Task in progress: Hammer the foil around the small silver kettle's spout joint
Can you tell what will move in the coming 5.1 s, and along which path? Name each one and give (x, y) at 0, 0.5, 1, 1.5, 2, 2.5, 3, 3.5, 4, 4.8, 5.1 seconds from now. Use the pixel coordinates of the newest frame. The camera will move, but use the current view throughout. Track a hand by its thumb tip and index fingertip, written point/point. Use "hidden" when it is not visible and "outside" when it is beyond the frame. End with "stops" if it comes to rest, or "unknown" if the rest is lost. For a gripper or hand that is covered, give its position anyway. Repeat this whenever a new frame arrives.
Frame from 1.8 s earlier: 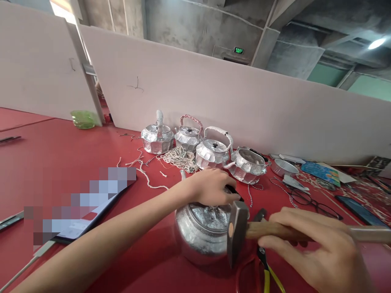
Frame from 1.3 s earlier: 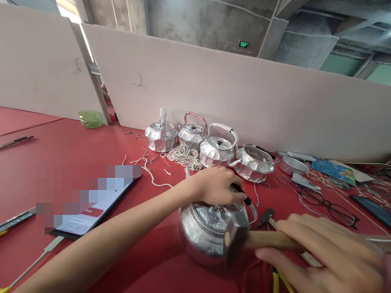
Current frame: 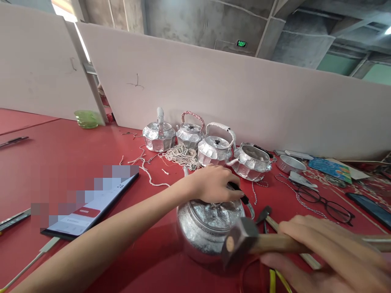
large wooden-handled hammer: (272, 243) (273, 248) (268, 241) (267, 246) (279, 251) (273, 246) (268, 249) (274, 255) (270, 250) (283, 251) (288, 251)
right hand: (260, 244)/(282, 233) (258, 245)/(279, 237) (255, 246)/(278, 239) (259, 248)/(280, 240) (262, 247)/(283, 240) (262, 250)/(283, 244) stops

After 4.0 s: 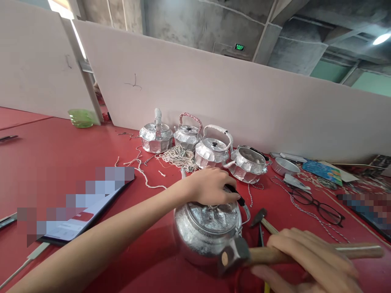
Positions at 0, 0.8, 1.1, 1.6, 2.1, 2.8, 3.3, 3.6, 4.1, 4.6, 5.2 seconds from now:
large wooden-handled hammer: (268, 255) (280, 256) (285, 256) (265, 244) (273, 251) (265, 248) (262, 244) (263, 249) (263, 248) (268, 246) (272, 258)

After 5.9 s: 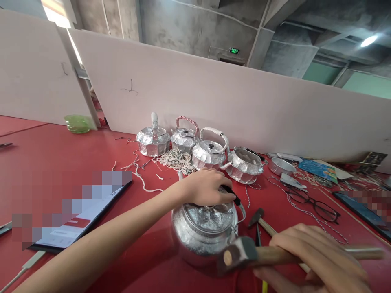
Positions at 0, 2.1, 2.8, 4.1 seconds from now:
large wooden-handled hammer: (270, 256) (342, 255) (342, 230) (261, 252)
right hand: (252, 251)/(275, 245) outside/(341, 256) (301, 241)/(311, 253) (259, 255)/(282, 262)

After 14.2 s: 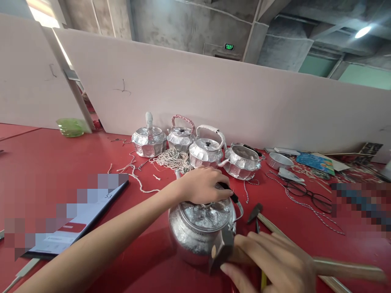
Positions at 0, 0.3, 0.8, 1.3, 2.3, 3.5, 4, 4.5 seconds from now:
large wooden-handled hammer: (250, 254) (259, 255) (262, 256) (265, 258) (252, 245) hidden (261, 255) (256, 241)
right hand: (229, 257)/(238, 241) (239, 252)/(248, 240) (240, 250)/(248, 239) (237, 250)/(248, 240) (240, 246)/(245, 242) unknown

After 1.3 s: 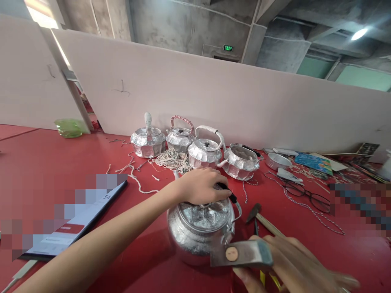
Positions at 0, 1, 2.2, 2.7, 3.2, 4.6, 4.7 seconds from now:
large wooden-handled hammer: (260, 256) (247, 245) hidden (256, 253) (251, 240) (253, 231) (265, 219)

